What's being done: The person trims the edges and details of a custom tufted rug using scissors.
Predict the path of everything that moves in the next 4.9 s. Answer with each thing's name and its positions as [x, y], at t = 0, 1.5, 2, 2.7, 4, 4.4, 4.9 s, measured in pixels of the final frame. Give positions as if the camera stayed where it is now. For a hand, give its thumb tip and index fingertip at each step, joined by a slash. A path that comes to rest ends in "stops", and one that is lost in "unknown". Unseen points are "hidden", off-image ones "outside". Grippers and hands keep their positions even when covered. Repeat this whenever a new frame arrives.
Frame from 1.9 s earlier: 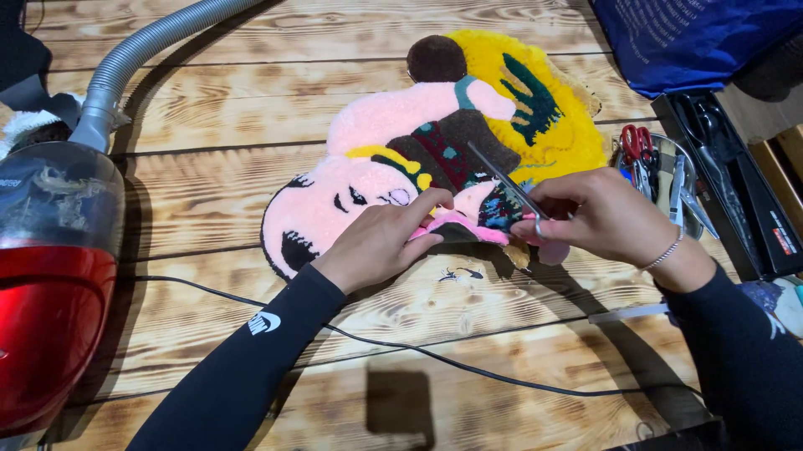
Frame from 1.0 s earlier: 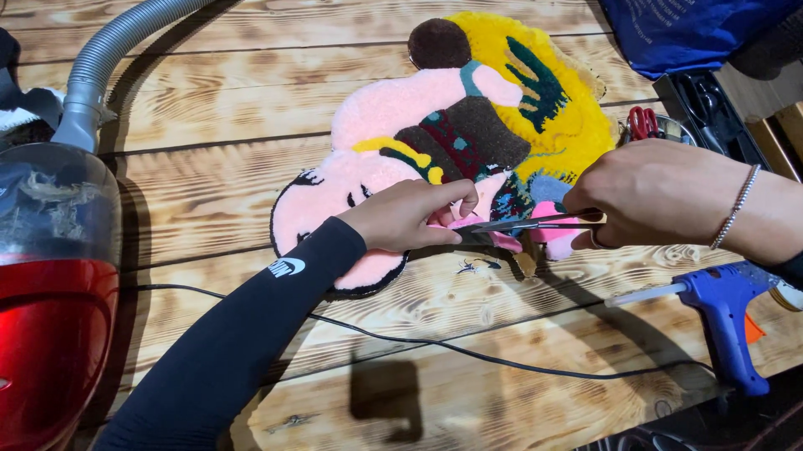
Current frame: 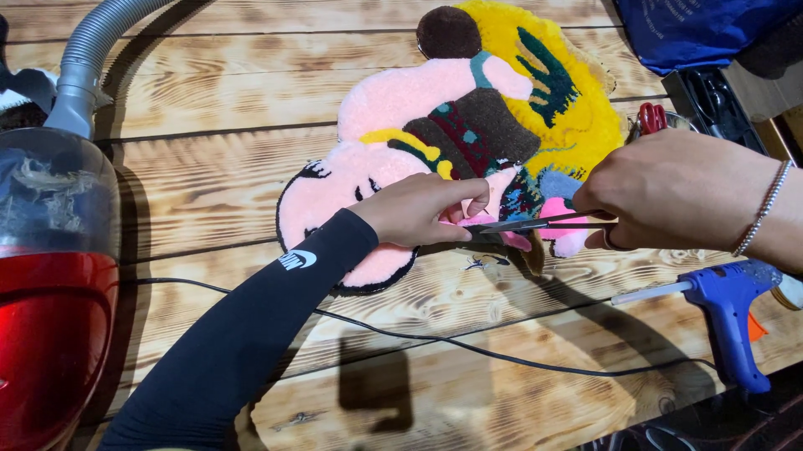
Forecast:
long metal scissors: [542, 223] [541, 230] [548, 238] [555, 241] [553, 238] stops
left hand: [470, 242]/[466, 211] [471, 245]/[484, 223] [473, 243]/[490, 225] stops
right hand: [599, 249]/[604, 217] [592, 258]/[613, 222] [595, 266]/[606, 241] [600, 279]/[614, 246] [606, 279]/[627, 237] [606, 277]/[622, 233] [603, 274]/[613, 232]

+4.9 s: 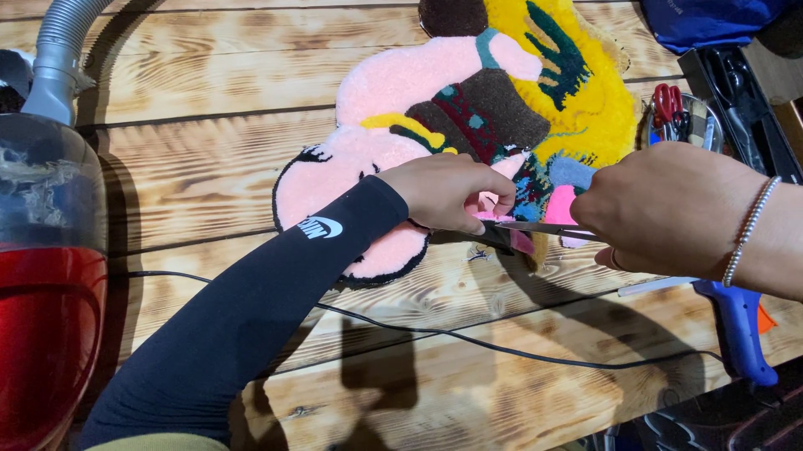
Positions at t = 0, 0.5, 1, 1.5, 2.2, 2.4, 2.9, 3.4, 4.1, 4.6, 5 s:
right hand: [607, 270]/[618, 227] [609, 253]/[604, 221] [604, 267]/[614, 223] [607, 238]/[610, 234] [605, 270]/[619, 231] [601, 262]/[615, 224] [607, 266]/[621, 224] [607, 260]/[619, 226] [606, 279]/[632, 234] [602, 269]/[616, 231] [602, 270]/[619, 233]

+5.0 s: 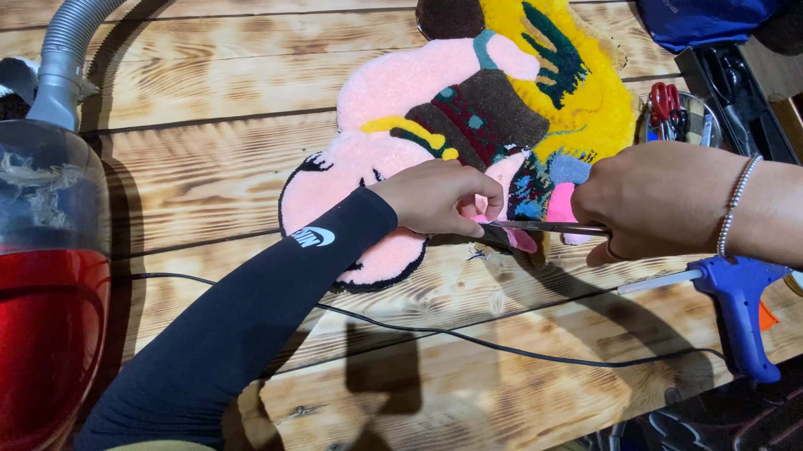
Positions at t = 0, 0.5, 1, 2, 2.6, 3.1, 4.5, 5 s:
long metal scissors: [550, 225] [547, 227] [547, 229] [542, 231] [537, 244] stops
right hand: [600, 266]/[617, 228] [597, 262]/[606, 226] [588, 274]/[619, 234] [601, 252]/[608, 237] [589, 268]/[597, 262] [607, 262]/[599, 252] [592, 271]/[604, 250] [600, 249]/[598, 245]

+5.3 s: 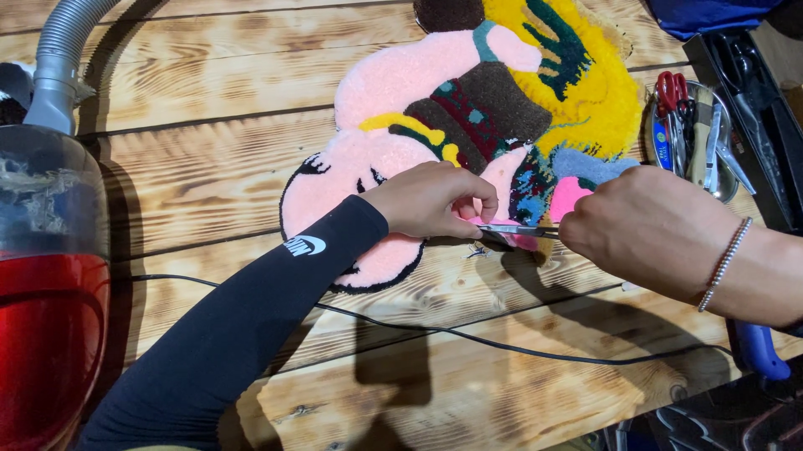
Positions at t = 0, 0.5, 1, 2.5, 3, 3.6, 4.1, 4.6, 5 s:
left hand: [475, 237]/[480, 218] [471, 240]/[475, 220] [469, 239]/[475, 221] [457, 236]/[481, 221] [459, 234]/[478, 218] stops
right hand: [599, 241]/[593, 236] [594, 247]/[590, 240] [594, 243]/[589, 238] [575, 269]/[591, 238] [579, 268]/[586, 236] [580, 263]/[597, 231] [587, 245]/[597, 231] [585, 264]/[600, 222] [580, 254]/[584, 219]

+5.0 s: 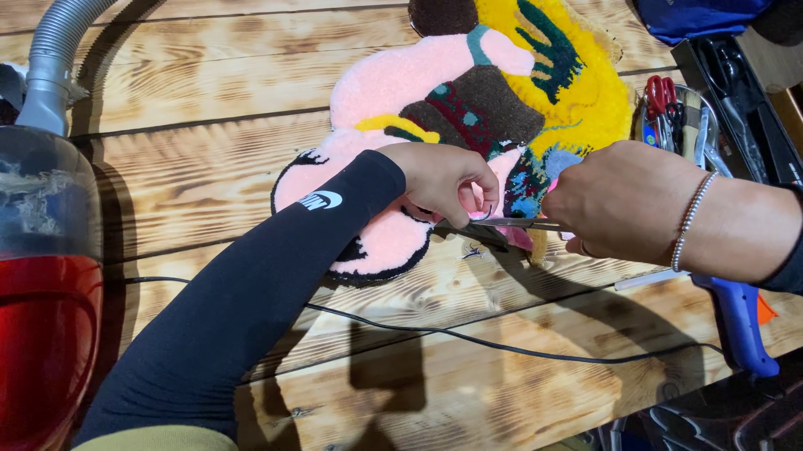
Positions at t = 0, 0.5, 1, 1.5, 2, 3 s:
right hand: [576, 254]/[580, 219] [578, 256]/[585, 219] [576, 259]/[577, 222] [568, 268]/[572, 234] [571, 258]/[569, 226] [565, 271]/[571, 233]

